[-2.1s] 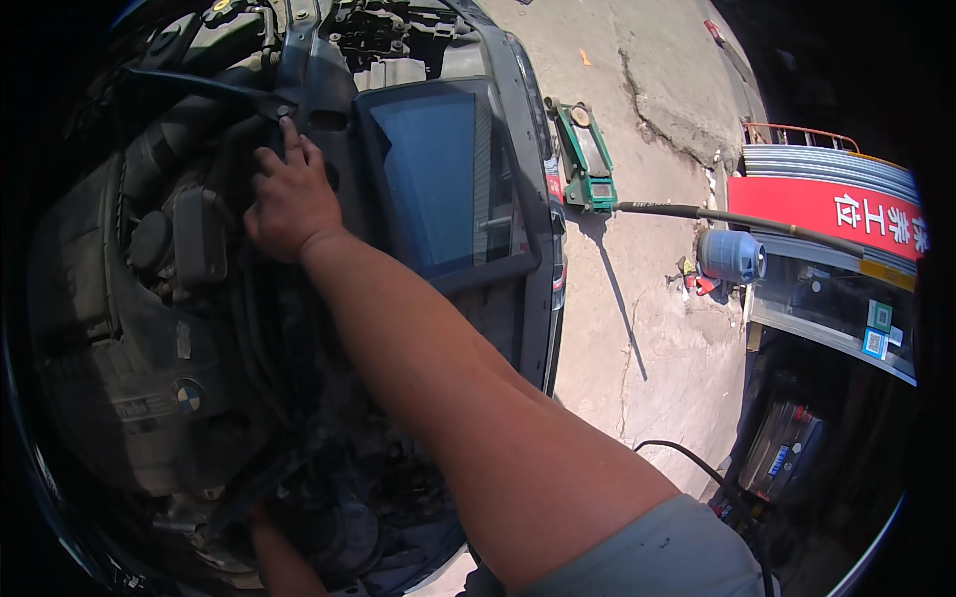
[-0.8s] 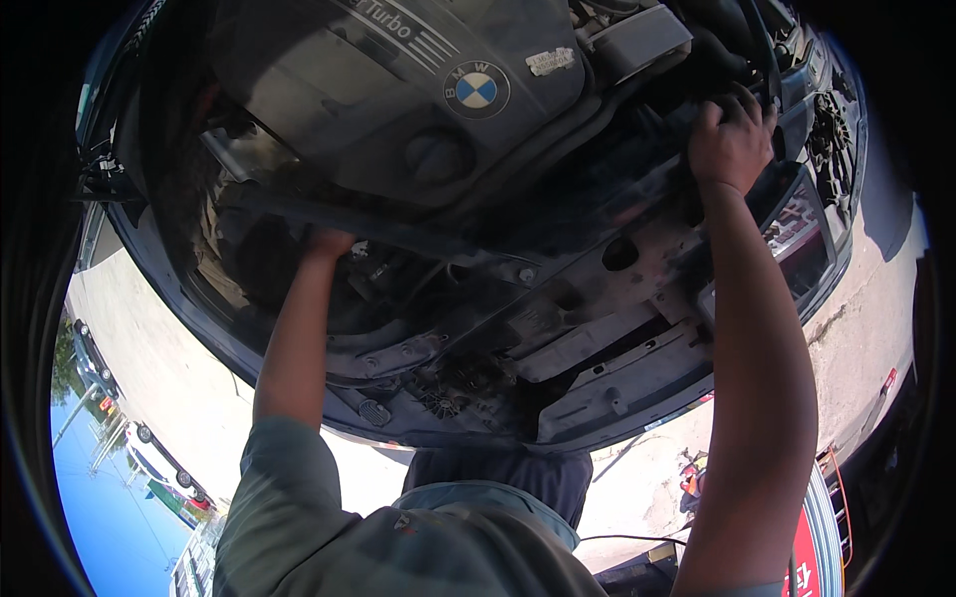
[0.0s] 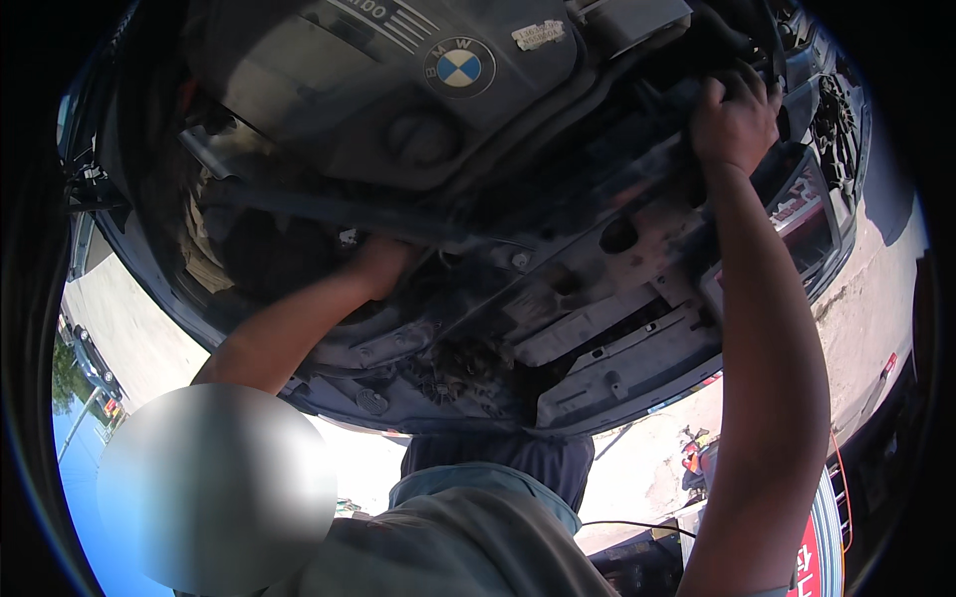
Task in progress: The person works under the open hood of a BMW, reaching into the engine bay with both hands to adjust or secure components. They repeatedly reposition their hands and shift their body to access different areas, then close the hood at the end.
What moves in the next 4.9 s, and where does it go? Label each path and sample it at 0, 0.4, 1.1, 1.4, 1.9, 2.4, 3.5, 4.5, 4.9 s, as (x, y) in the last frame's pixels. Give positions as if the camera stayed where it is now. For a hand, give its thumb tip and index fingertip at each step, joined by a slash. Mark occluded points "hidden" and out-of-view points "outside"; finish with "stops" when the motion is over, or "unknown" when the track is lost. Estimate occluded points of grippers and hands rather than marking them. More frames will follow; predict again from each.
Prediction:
left hand: (425, 244)/(430, 230) (414, 253)/(431, 231) (402, 262)/(420, 251) (396, 265)/(411, 257) (395, 265)/(409, 256) (423, 243)/(431, 227) (425, 244)/(434, 233) (425, 235)/(433, 234) (428, 234)/(434, 236)
right hand: (719, 78)/(719, 63) (722, 79)/(727, 62) (725, 70)/(736, 54) (727, 71)/(737, 51) (724, 73)/(734, 54) (722, 75)/(728, 60) (721, 77)/(720, 75) (719, 78)/(726, 62) (720, 80)/(722, 64)

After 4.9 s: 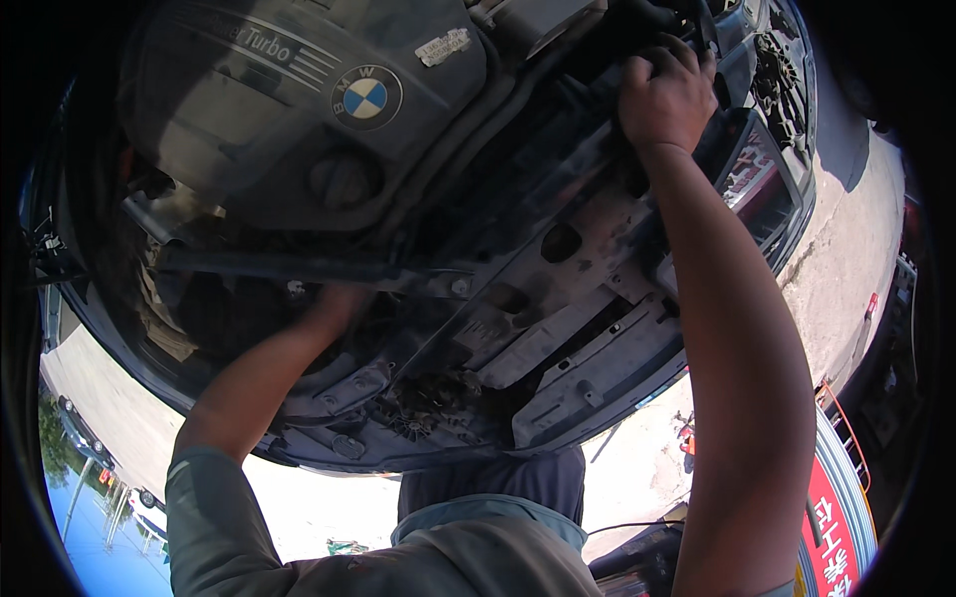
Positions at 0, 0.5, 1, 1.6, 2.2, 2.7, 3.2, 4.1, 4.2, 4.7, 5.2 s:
left hand: (375, 273)/(382, 273) (370, 274)/(378, 274) (366, 278)/(371, 274) (353, 274)/(353, 273) (330, 299)/(329, 284) (359, 292)/(351, 288) (379, 291)/(362, 293) (400, 301)/(377, 296) (403, 299)/(379, 294) (414, 304)/(388, 295) (405, 303)/(378, 297)
right hand: (641, 55)/(642, 40) (637, 53)/(637, 38) (628, 47)/(629, 33) (629, 57)/(636, 48) (617, 52)/(625, 49) (614, 55)/(618, 45) (823, 153)/(833, 157) (806, 168)/(796, 189) (807, 170)/(797, 192) stops

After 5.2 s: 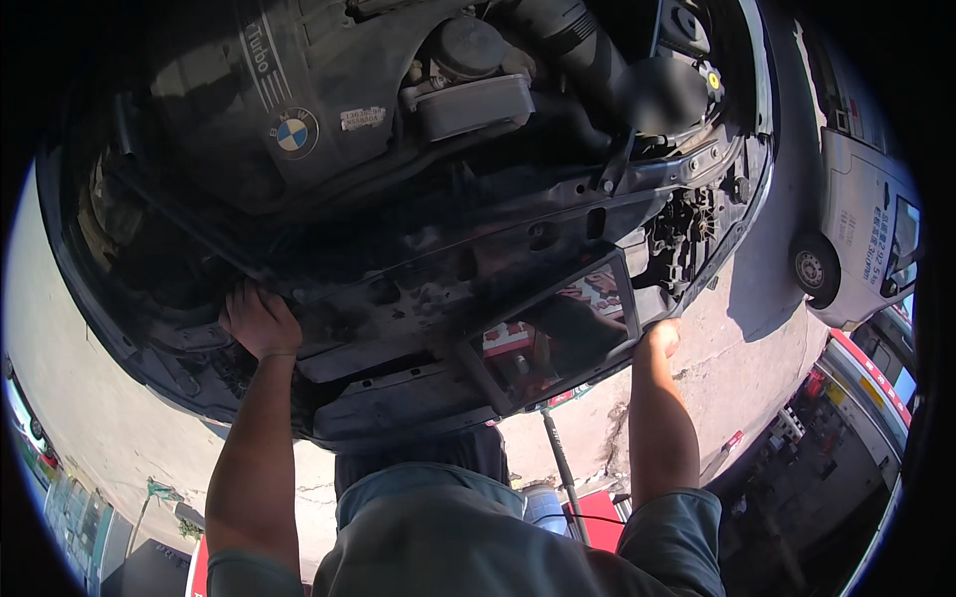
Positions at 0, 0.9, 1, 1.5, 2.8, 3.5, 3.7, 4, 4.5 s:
left hand: (271, 282)/(256, 267) (246, 263)/(232, 260) (244, 263)/(230, 260) (245, 263)/(232, 260) (248, 266)/(238, 263) stops

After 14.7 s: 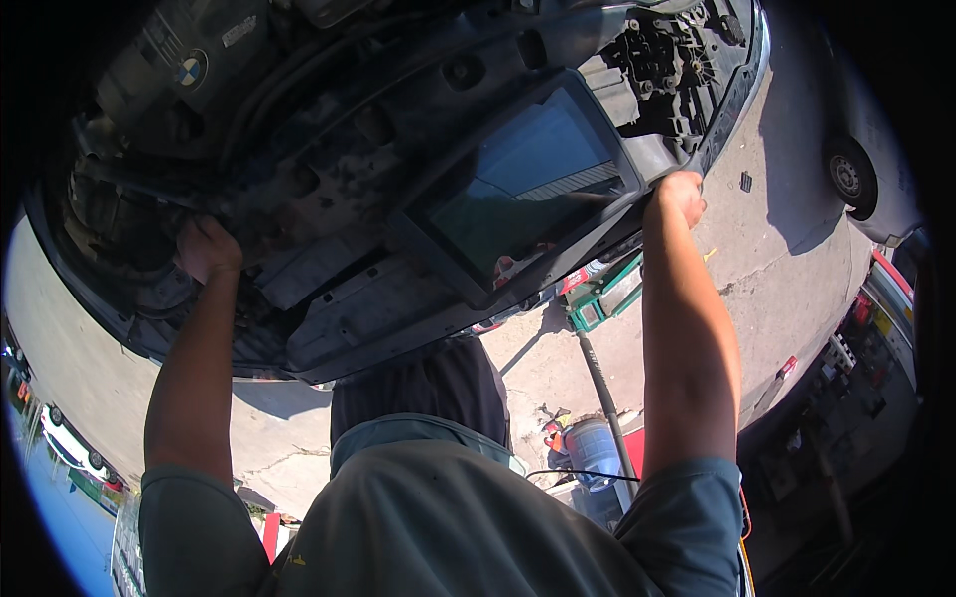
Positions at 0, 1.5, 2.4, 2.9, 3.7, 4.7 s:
left hand: (204, 213)/(200, 215) (204, 214)/(198, 216) (212, 208)/(207, 212) (215, 205)/(215, 208) (207, 201)/(208, 198) (198, 199)/(196, 195)
right hand: (696, 182)/(690, 205) (696, 182)/(689, 205) (702, 185)/(688, 200) (703, 163)/(697, 177) (665, 196)/(680, 223) (657, 201)/(675, 225)

